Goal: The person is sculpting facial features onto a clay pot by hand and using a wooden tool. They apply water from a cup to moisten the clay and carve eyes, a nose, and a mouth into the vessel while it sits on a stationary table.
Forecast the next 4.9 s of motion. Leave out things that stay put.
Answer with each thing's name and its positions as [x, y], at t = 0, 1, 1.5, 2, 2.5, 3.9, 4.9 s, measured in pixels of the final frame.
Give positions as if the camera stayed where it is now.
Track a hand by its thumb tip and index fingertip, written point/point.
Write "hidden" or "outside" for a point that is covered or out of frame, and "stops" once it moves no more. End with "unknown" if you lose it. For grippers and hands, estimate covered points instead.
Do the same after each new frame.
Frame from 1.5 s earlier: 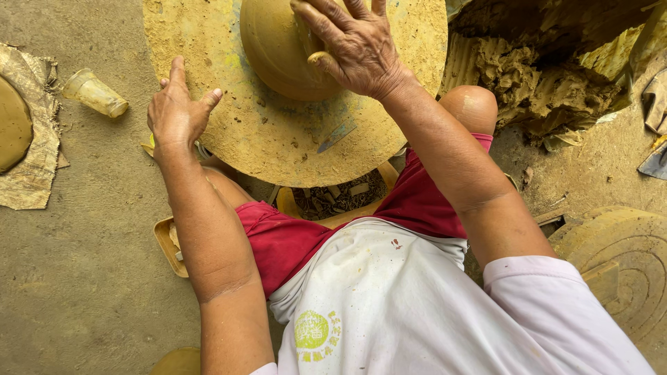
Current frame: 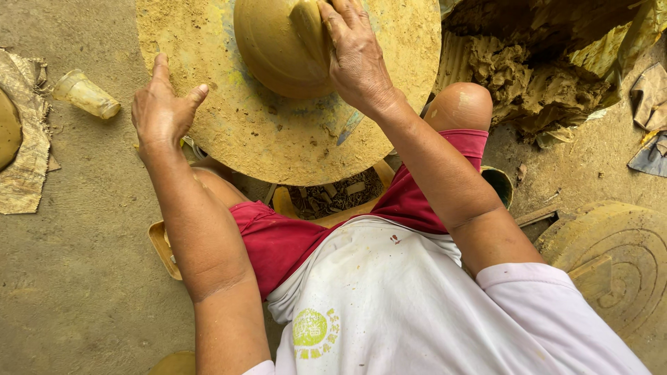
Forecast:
left hand: [209, 95]/[159, 60] [195, 84]/[155, 60] [202, 85]/[139, 46] [201, 91]/[143, 54] [200, 90]/[136, 53] [200, 98]/[156, 74] [200, 101]/[147, 69]
right hand: [338, 33]/outside [352, 51]/[354, 47] [327, 60]/[363, 20] [321, 68]/[353, 25] [300, 75]/[319, 16] [305, 30]/outside [302, 31]/outside

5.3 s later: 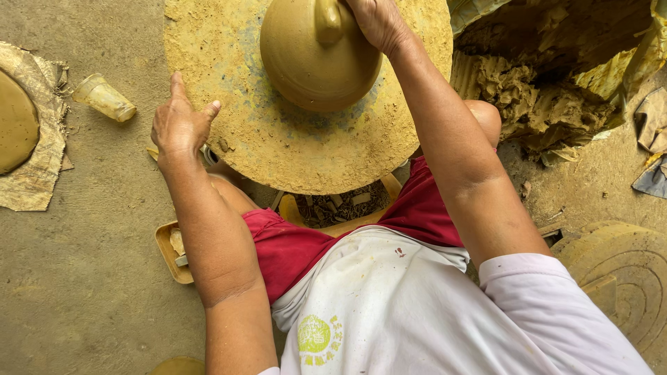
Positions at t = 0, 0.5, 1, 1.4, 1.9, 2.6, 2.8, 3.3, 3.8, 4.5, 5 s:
round pottery turntable: [308, 94] [300, 97] [308, 95] [312, 95] [309, 96] [323, 114] stops
domed clay pot: [320, 52] [313, 54] [322, 52] [329, 50] [324, 50] [333, 69] [341, 59] [336, 42] [341, 54] [323, 75] [323, 75]
wooden sculpting stick: [188, 260] [188, 260] [188, 260] [188, 260] [188, 260] [188, 260] [188, 260] [188, 260] [194, 262] [412, 192] [491, 237]
left hand: [219, 107]/[171, 72] [216, 106]/[165, 76] [218, 105]/[172, 76] [210, 101]/[161, 75] [216, 96]/[166, 68] [98, 176]/[69, 176] [138, 274]/[128, 278] [217, 265]/[210, 261] [216, 273]/[210, 275] [379, 235]/[383, 220] [323, 203]/[317, 182]
right hand: outside [349, 61]/[343, 20] [318, 79]/[347, 35] [306, 68]/[355, 28] [311, 77]/[352, 37] [340, 95]/[373, 38] [348, 101]/[392, 33] [363, 85]/[401, 30] [358, 106]/[384, 42] [396, 206]/[371, 192] [499, 245]/[497, 243]

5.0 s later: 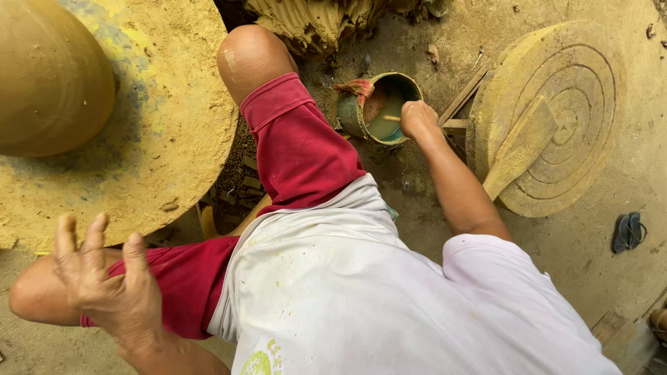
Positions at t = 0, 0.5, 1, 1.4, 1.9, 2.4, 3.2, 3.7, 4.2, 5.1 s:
round pottery turntable: [109, 120] [109, 120] [76, 145] [84, 148] [97, 136] [57, 157] stops
domed clay pot: [50, 78] [50, 78] [50, 78] [50, 78] [50, 78] [47, 88] [36, 92] [38, 94] stops
wooden sculpting stick: [396, 119] [397, 108] outside [144, 57] outside [30, 92] [12, 86] [11, 84] [10, 79] [26, 76]
left hand: [137, 232]/[108, 220] [132, 232]/[99, 219] [160, 187]/[76, 177] [160, 193]/[67, 180] [71, 183]/[33, 172] [128, 148]/outside [79, 134]/outside stops
right hand: [410, 119]/[409, 118] [409, 103]/[409, 104] [455, 20]/[452, 22] [209, 69]/[200, 68] outside [103, 114]/[83, 101] [71, 107]/[57, 98] [70, 105]/[49, 93] [59, 94]/[39, 82] [55, 83]/[55, 73]

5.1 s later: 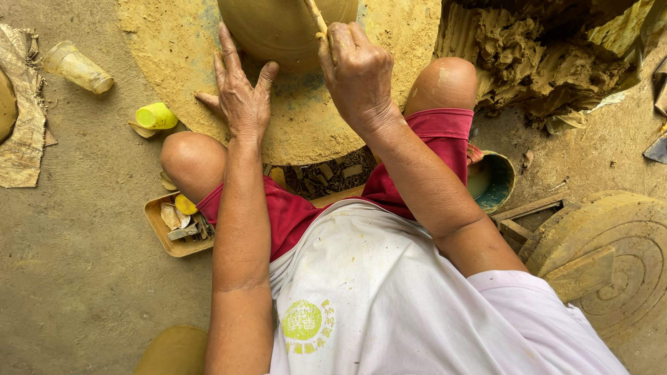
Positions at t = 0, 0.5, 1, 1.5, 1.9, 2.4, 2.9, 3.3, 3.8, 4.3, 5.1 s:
domed clay pot: [288, 29] [289, 31] [288, 33] [288, 31] [288, 33] [289, 34] [288, 35] [289, 36] [290, 37] [291, 38] [277, 49]
wooden sculpting stick: [317, 17] [318, 18] [323, 23] [311, 30] [314, 27] [314, 27] [310, 25] [309, 22] [311, 24] [313, 24] [151, 194]
left hand: [280, 66]/[222, 31] [281, 67]/[223, 31] [282, 66]/[223, 30] [281, 64]/[223, 30] [281, 64]/[225, 30] [283, 65]/[225, 32] [281, 67]/[225, 32] [282, 66]/[224, 32] [283, 67]/[227, 33] [283, 68]/[226, 34] [172, 201]/[191, 191]
right hand: [323, 31]/[331, 25] [326, 32]/[336, 28] [334, 40]/[344, 47] [321, 57]/[328, 58] [321, 52]/[330, 54] [321, 50]/[330, 53] [315, 40]/[321, 37] [311, 32]/[320, 36] [311, 37]/[324, 29] [316, 35]/[328, 35] [289, 195]/[278, 158]

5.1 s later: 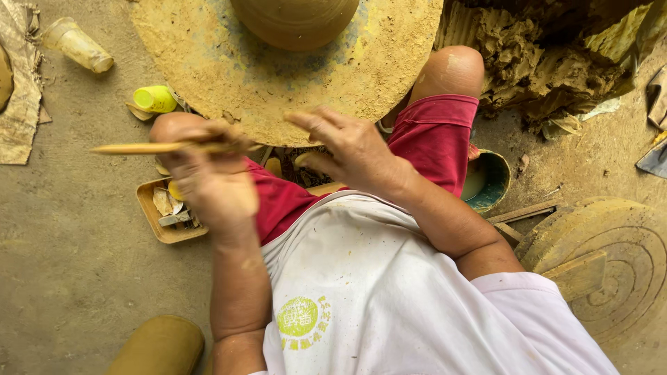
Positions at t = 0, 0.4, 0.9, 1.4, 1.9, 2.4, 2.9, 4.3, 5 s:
round pottery turntable: [287, 68] [287, 68] [287, 68] [290, 64] [294, 53] [296, 60] [295, 58] [291, 63] [286, 62]
wooden sculpting stick: [162, 148] [176, 213] [189, 212] stops
left hand: [185, 152]/[205, 144] [185, 217]/[178, 210] [177, 209]/[159, 217] [117, 185]/[105, 174] [321, 144]/[314, 117] [312, 153]/[301, 127] [305, 150]/[283, 117] [318, 163]/[306, 134] [158, 144]/[113, 126]
right hand: [302, 160]/[296, 119] [381, 110]/[373, 91] [383, 95]/[388, 72] [392, 92]/[405, 56] [400, 56]/[398, 53] [302, 93]/[304, 89] [284, 42]/outside [296, 66]/[278, 31] [366, 87]/[381, 49]

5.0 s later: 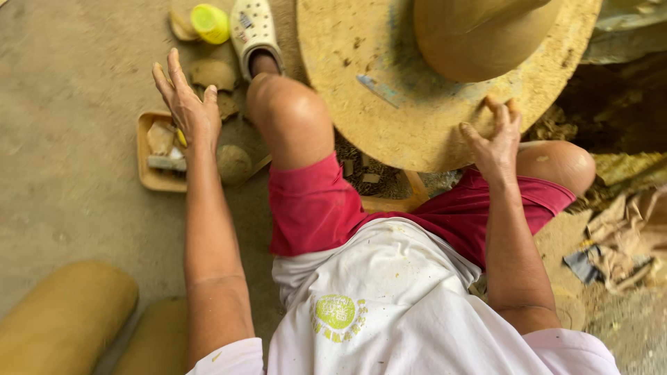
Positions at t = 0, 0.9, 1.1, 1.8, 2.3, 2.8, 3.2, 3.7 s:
round pottery turntable: [446, 78] [446, 78] [446, 78] [446, 78] [412, 96] [403, 83] [420, 90] [417, 88]
yellow plastic cup: [210, 23] [117, 76] [65, 121] [420, 194] [557, 170] [602, 173] [637, 153] [630, 138]
left hand: [212, 92]/[172, 53] [109, 102]/[88, 104] [58, 175]/[54, 142] [413, 229]/[381, 205] [408, 201]/[384, 150] [385, 163]/[350, 113] [398, 202]/[382, 149] [385, 198]/[367, 147]
right hand: [461, 127]/[488, 99] [444, 157]/[471, 121] [454, 145]/[465, 133] [455, 186]/[499, 178] [545, 186]/[611, 161] [644, 200]/[636, 143] [653, 179]/outside [649, 160]/outside

